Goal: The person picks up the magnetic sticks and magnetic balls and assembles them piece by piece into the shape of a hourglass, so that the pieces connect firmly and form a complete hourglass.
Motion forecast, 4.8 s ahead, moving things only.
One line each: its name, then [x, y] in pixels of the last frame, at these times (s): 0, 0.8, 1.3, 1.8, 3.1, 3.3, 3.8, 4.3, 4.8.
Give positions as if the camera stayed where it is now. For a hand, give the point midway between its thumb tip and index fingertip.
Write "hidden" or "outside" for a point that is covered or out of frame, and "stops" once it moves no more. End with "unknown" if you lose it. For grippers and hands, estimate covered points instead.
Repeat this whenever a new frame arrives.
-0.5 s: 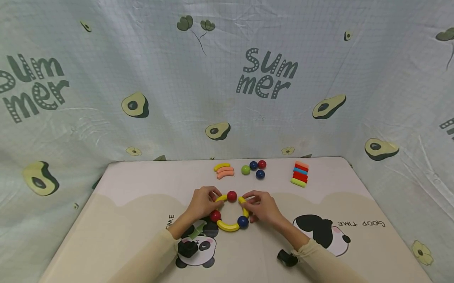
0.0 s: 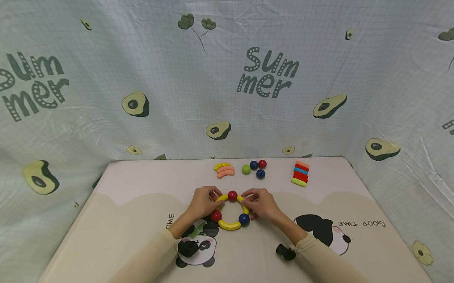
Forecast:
red magnetic ball: [233, 196] [229, 193] [229, 193] [229, 192] [225, 194] stops
left hand: [220, 199] [219, 200] [219, 211] [223, 216] [225, 194] stops
right hand: [239, 199] [237, 193] [244, 207] [246, 208] [247, 201] [246, 200] [251, 196] [278, 185] [292, 183]

